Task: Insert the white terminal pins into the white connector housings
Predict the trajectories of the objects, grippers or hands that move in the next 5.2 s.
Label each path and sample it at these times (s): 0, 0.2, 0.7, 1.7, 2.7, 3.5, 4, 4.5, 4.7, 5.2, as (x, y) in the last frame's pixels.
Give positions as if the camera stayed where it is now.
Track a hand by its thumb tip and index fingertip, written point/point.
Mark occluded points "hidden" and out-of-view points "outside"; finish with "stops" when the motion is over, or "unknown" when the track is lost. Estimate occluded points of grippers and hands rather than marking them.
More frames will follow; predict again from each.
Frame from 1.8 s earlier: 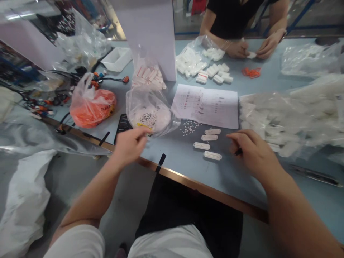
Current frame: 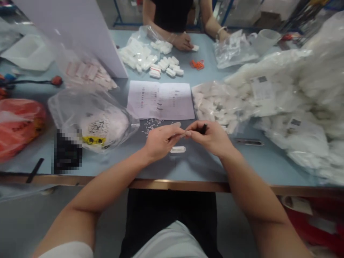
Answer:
black pen-like insertion tool: (203, 130) (200, 129) (190, 147) (188, 157) (195, 141) (194, 137) (194, 137) (191, 155) (190, 158) (188, 158)
left hand: (181, 134)/(183, 133) (181, 133)/(182, 132) (173, 152)/(172, 145) (175, 153)/(172, 146) (169, 131)/(173, 125) (181, 132)/(180, 128) (180, 135)/(181, 128) (175, 128)/(175, 124) stops
right hand: (185, 132)/(185, 134) (186, 133)/(185, 134) (191, 146)/(186, 146) (188, 148)/(189, 152) (195, 134)/(184, 131) (185, 132)/(180, 131) (186, 133)/(181, 134) (189, 146)/(188, 150) (188, 148)/(189, 152) (186, 148)/(188, 152)

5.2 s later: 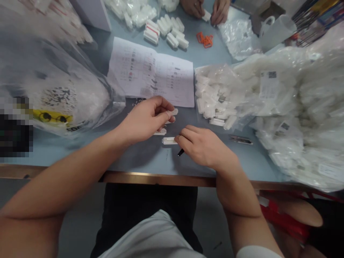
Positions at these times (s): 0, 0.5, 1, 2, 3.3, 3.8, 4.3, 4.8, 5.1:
black pen-like insertion tool: (181, 152) (182, 151) (180, 152) (189, 136) (189, 133) (189, 134) (181, 147) (176, 150) (174, 153)
left hand: (173, 115)/(173, 112) (173, 115)/(173, 112) (173, 116)/(174, 112) (171, 122)/(173, 110) (181, 123)/(178, 128) (178, 124)/(176, 130) (174, 112)/(173, 117) stops
right hand: (181, 141)/(182, 145) (181, 142)/(181, 145) (179, 142)/(179, 144) (187, 127)/(177, 125) (190, 125)/(180, 125) (186, 128)/(178, 124) (182, 139)/(179, 142) (179, 141)/(179, 145) (178, 142)/(179, 147)

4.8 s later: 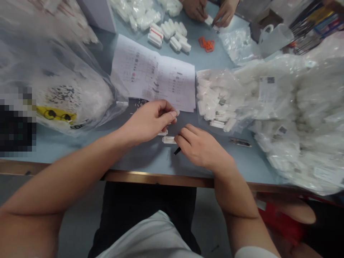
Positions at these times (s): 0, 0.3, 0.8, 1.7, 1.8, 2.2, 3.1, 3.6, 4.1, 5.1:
black pen-like insertion tool: (177, 150) (175, 153) (178, 151) (178, 149) (178, 148) (180, 152) (192, 139) (184, 144) (184, 138) (188, 137)
left hand: (178, 113)/(176, 118) (177, 114)/(176, 119) (176, 115)/(176, 119) (177, 115)/(175, 118) (177, 115)/(175, 119) (177, 115)/(175, 119) (173, 110)/(172, 114) (165, 115)/(168, 118) (163, 122)/(163, 125) (179, 122)/(178, 125)
right hand: (180, 142)/(180, 145) (179, 142)/(180, 147) (180, 142)/(181, 147) (181, 142)/(179, 145) (181, 141)/(179, 144) (180, 146)/(180, 147) (192, 136)/(182, 133) (185, 142)/(178, 138) (187, 133)/(181, 131) (187, 126)/(181, 123)

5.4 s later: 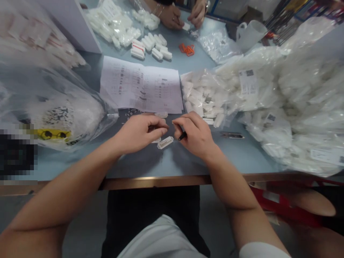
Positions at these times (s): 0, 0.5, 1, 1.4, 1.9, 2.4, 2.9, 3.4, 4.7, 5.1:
white connector housing: (166, 143) (166, 143) (166, 138) (165, 136) (165, 135) (169, 130) (172, 128) (169, 139) stops
white connector housing: (155, 140) (159, 127) hidden hidden hidden hidden hidden (154, 128) hidden hidden
black pen-like insertion tool: (183, 135) (187, 131) (178, 144) (176, 145) (178, 144) (189, 132) (186, 124) (180, 134) (179, 139) (179, 139)
left hand: (165, 131)/(165, 130) (160, 128)/(157, 124) (163, 142)/(157, 136) (163, 140)/(158, 135) (163, 138)/(158, 133) (164, 134)/(162, 128) (162, 129)/(159, 121) (137, 120)/(136, 120) (168, 127)/(162, 131) (170, 127)/(165, 130)
right hand: (179, 126)/(173, 126) (184, 123)/(176, 122) (176, 135)/(172, 138) (175, 135)/(171, 137) (176, 134)/(169, 133) (178, 129)/(172, 124) (172, 129)/(170, 126) (170, 139)/(167, 138) (172, 130)/(166, 129) (173, 132)/(167, 129)

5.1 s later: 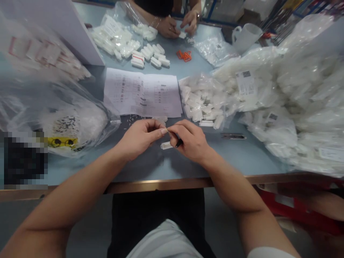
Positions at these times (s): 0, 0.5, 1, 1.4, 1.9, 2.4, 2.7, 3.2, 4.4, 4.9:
black pen-like insertion tool: (178, 142) (179, 141) (181, 137) (183, 134) (184, 132) (175, 148) (174, 151) (176, 152) (180, 141) (184, 135)
left hand: (169, 130)/(164, 134) (167, 130)/(164, 135) (163, 132)/(167, 131) (162, 132)/(166, 133) (163, 132)/(167, 132) (158, 124)/(159, 123) (158, 125)/(161, 124) (158, 125)/(161, 123) (170, 126)/(165, 133) (170, 129)/(169, 132)
right hand: (172, 135)/(167, 133) (174, 134)/(167, 134) (174, 131)/(168, 133) (172, 130)/(169, 132) (172, 131)/(170, 131) (176, 146)/(171, 146) (174, 146)/(172, 147) (173, 148)/(169, 146) (174, 134)/(167, 131) (174, 130)/(168, 131)

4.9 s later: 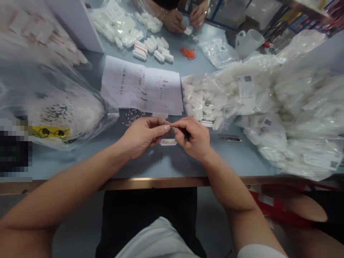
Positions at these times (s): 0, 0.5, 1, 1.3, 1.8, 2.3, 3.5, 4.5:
black pen-like insertion tool: (186, 134) (185, 134) (185, 135) (174, 151) (172, 155) (172, 155) (176, 152) (177, 146)
left hand: (172, 127)/(170, 130) (170, 128)/(167, 133) (166, 124)/(165, 126) (161, 118)/(159, 120) (162, 120)/(161, 121) (162, 121)/(161, 121) (152, 110)/(153, 110) (141, 114)/(139, 116)
right hand: (176, 127)/(169, 128) (175, 128)/(169, 128) (177, 129)/(170, 129) (172, 140)/(167, 141) (169, 143)/(170, 145) (169, 143)/(169, 146) (173, 143)/(166, 141) (173, 134)/(168, 129)

